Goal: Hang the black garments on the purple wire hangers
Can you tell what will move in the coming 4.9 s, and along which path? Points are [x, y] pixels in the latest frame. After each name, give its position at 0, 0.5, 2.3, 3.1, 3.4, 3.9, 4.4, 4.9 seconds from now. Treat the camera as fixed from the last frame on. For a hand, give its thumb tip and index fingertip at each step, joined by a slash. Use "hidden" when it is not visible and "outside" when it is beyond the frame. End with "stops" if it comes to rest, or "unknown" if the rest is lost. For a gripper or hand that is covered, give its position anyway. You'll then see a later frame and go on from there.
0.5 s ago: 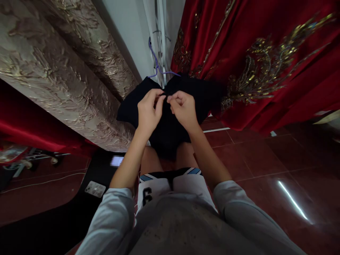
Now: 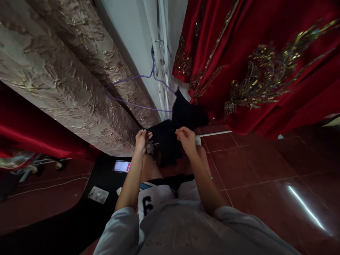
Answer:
black garment: [174, 129] [169, 141] [174, 124] [146, 164] [141, 168] [146, 161] [150, 163] [151, 162]
purple wire hanger: [152, 77] [152, 77] [152, 77] [136, 127] [141, 137] [138, 131] [140, 145] [140, 144]
left hand: [147, 125]/[145, 131] [165, 142]/[165, 141] [132, 99]/[132, 99] [157, 101]/[174, 107] [175, 121]/[181, 114] [163, 108]/[162, 110] [164, 134]/[172, 126] [177, 122]/[174, 124]
right hand: [175, 130]/[176, 134] [167, 120]/[165, 118] [227, 74]/[212, 85] [167, 129]/[165, 104] [170, 124]/[167, 105] [179, 131]/[173, 116] [179, 133]/[174, 120] [179, 135]/[174, 120]

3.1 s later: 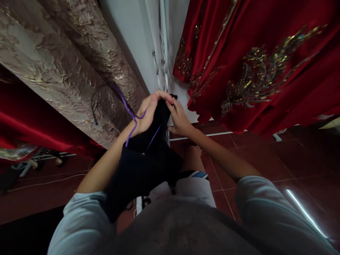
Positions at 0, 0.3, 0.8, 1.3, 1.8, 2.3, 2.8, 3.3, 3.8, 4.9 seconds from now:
black garment: [144, 157] [139, 161] [144, 155] [148, 157] [150, 156] [167, 122] [164, 120] [164, 119] [168, 114] [177, 115]
purple wire hanger: [135, 119] [140, 128] [138, 125] [139, 136] [139, 135] [187, 73] [167, 74] stops
left hand: [155, 96]/[171, 103] [172, 116]/[178, 110] [162, 105]/[161, 107] [162, 129]/[170, 122] [175, 118]/[172, 120] [120, 102]/[137, 110] [139, 125]/[137, 123] [140, 133]/[135, 131] [176, 138]/[175, 142] [153, 120]/[153, 123]
right hand: [166, 127]/[164, 102] [169, 122]/[166, 103] [177, 129]/[171, 113] [177, 130]/[172, 118] [177, 132]/[173, 118] [209, 106]/[218, 90] [201, 111]/[205, 90] [172, 138]/[172, 143] [175, 104]/[175, 113] [182, 128]/[181, 133]

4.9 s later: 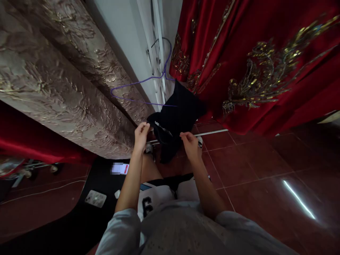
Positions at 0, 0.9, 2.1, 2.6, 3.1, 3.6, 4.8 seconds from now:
black garment: [176, 119] [167, 138] [177, 121] [170, 127] [160, 156] [158, 125] [165, 119]
purple wire hanger: [163, 78] [163, 78] [163, 78] [163, 78] [144, 114] [130, 75] [152, 84]
left hand: [151, 125]/[150, 128] [138, 139]/[139, 141] [148, 95]/[150, 90] [159, 97]/[164, 89] [156, 129]/[163, 125] [121, 115]/[122, 106] [160, 144]/[149, 137]
right hand: [182, 132]/[181, 137] [178, 109]/[182, 113] [217, 92]/[212, 95] [193, 127]/[189, 115] [176, 155]/[168, 144] [191, 78]/[190, 91] [169, 146]/[169, 152]

